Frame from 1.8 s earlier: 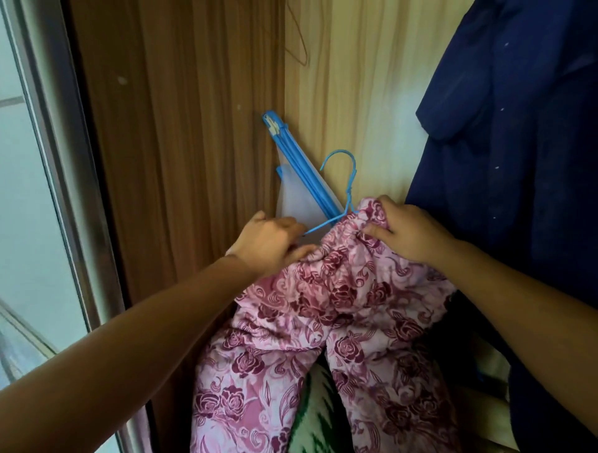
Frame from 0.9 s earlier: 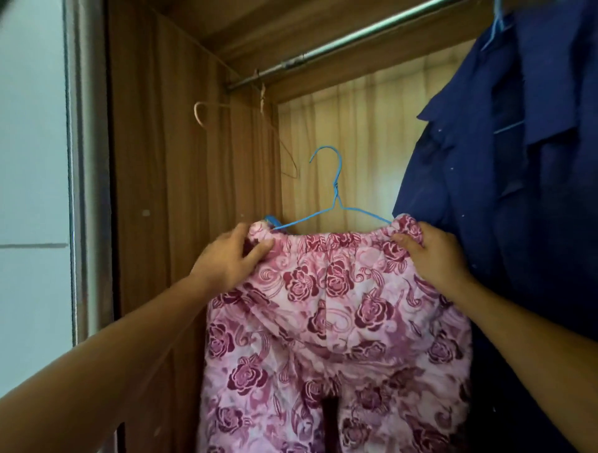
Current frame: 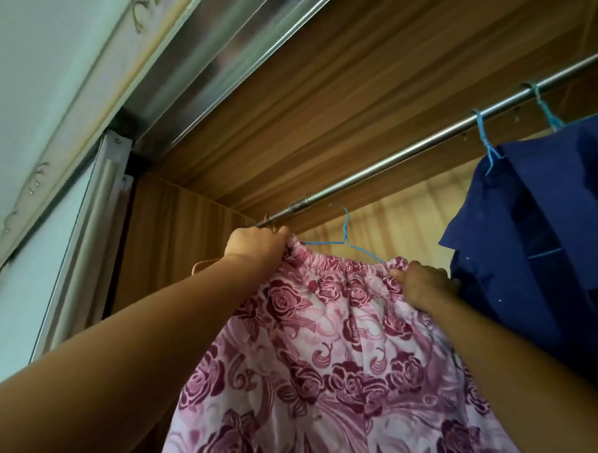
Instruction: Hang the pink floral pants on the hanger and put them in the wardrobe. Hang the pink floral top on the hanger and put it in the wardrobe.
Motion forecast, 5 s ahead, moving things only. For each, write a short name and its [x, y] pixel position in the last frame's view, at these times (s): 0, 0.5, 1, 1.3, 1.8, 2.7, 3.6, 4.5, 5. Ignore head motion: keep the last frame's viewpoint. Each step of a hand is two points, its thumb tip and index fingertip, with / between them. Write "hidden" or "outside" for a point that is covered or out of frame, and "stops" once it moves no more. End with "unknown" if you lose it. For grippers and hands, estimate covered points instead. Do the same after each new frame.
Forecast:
pink floral pants: [346, 402] [302, 390] [284, 413] outside outside [372, 451] outside hidden hidden
thin blue wire hanger: [346, 243] [296, 234] [281, 255] [285, 258] [285, 258] hidden hidden hidden hidden
left hand: [274, 238]/[282, 229] [234, 228]/[238, 219] [227, 259]/[232, 245] [235, 302]/[217, 268] outside outside unknown
right hand: [394, 265]/[413, 273] [339, 253]/[355, 255] [327, 309]/[343, 304] [377, 424]/[387, 401] outside outside unknown

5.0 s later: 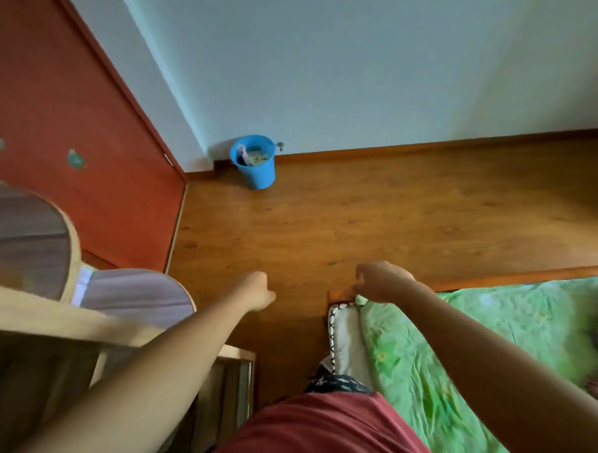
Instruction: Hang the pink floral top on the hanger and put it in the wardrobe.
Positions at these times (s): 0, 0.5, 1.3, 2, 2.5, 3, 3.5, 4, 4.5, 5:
left hand: [273, 291]/[264, 288] [331, 219]/[325, 213] [414, 111]/[421, 110] outside outside outside outside outside outside outside
right hand: [353, 289]/[359, 285] [397, 242]/[404, 244] [452, 145]/[462, 154] outside outside outside outside outside outside outside

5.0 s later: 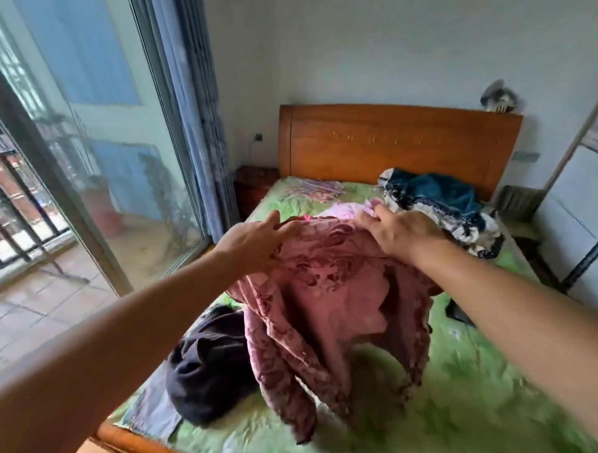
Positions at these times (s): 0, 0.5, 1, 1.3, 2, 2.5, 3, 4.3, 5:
pink floral top: [332, 308] [329, 304] [326, 270] [337, 267] [412, 329] outside outside outside outside
left hand: [286, 261]/[302, 217] [269, 192]/[306, 165] [278, 197]/[281, 152] [284, 180]/[290, 170] [398, 219]/[432, 174] [595, 242]/outside outside outside outside
right hand: [372, 226]/[357, 213] [394, 186]/[342, 177] [408, 151]/[405, 145] [415, 166]/[408, 147] [566, 213]/[555, 200] outside unknown

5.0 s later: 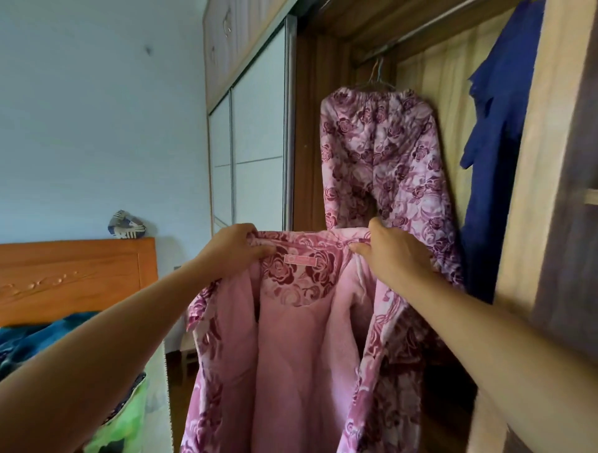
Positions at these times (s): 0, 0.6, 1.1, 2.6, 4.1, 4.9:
pink floral top: [304, 355] [319, 243] [340, 187] [382, 284] hidden hidden
teal blue hanger: hidden [473, 18] [473, 18] [473, 18] [473, 18] [488, 19]
left hand: [276, 248]/[258, 246] [324, 194]/[316, 190] [369, 145]/[364, 138] [380, 253]/[382, 243] [404, 95]/[403, 96] [420, 90]/[424, 85]
right hand: [352, 239]/[376, 233] [377, 195]/[396, 189] [424, 140]/[444, 136] [433, 255]/[449, 260] [419, 22]/[431, 26] [542, 46]/[553, 36]

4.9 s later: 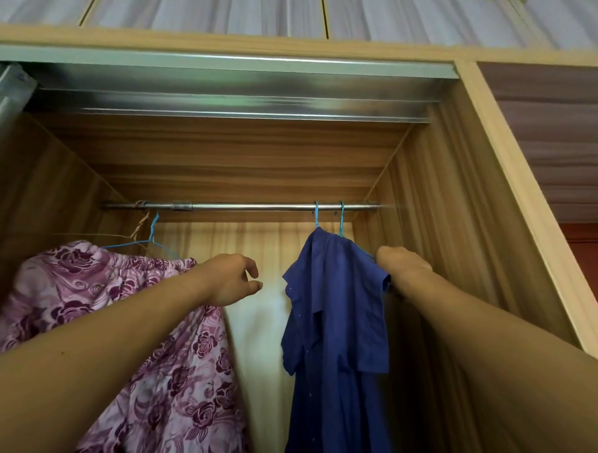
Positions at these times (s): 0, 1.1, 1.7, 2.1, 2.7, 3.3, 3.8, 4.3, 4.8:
teal blue hanger: [344, 237] [451, 342] outside [193, 439] [175, 442] outside outside outside outside
left hand: [262, 280]/[256, 272] [265, 285]/[268, 273] [234, 306]/[244, 307] [186, 396]/[148, 429] [172, 411]/[171, 435] [182, 443]/outside [161, 449]/outside outside outside
right hand: [387, 277]/[384, 270] [387, 173]/[388, 168] [278, 222]/[272, 234] [274, 277]/[273, 284] [255, 379]/[298, 352] outside [280, 412]/[290, 403] [275, 409]/[289, 395] outside

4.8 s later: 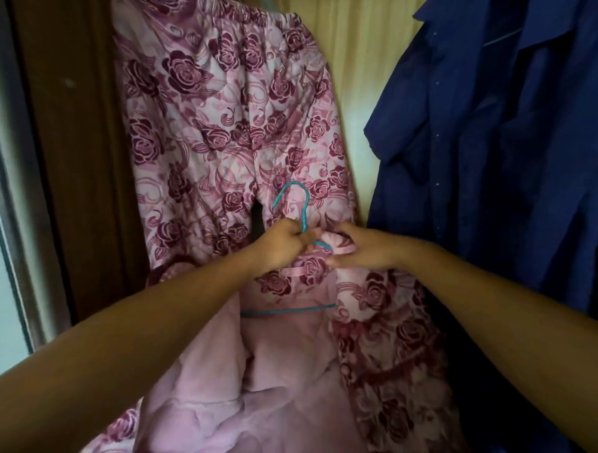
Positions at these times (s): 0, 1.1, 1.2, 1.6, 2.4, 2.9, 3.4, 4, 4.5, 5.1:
pink floral top: [299, 364] [374, 305] [403, 265] [364, 162] [300, 89] [272, 82] [281, 125] [301, 128] [302, 142] [311, 186]
teal blue hanger: [304, 248] [340, 114] [357, 81] [358, 2] outside outside outside outside stops
left hand: [318, 231]/[309, 252] [303, 143]/[277, 124] [296, 116]/[276, 92] [268, 24]/outside outside outside outside outside [295, 78]/[295, 53] [283, 222]/[287, 205]
right hand: [324, 264]/[332, 243] [364, 128]/[384, 124] [374, 99]/[397, 97] [384, 54]/[408, 69] [356, 29]/[366, 29] outside [332, 32]/[351, 17] outside [321, 90]/[328, 58] [321, 212]/[329, 207]

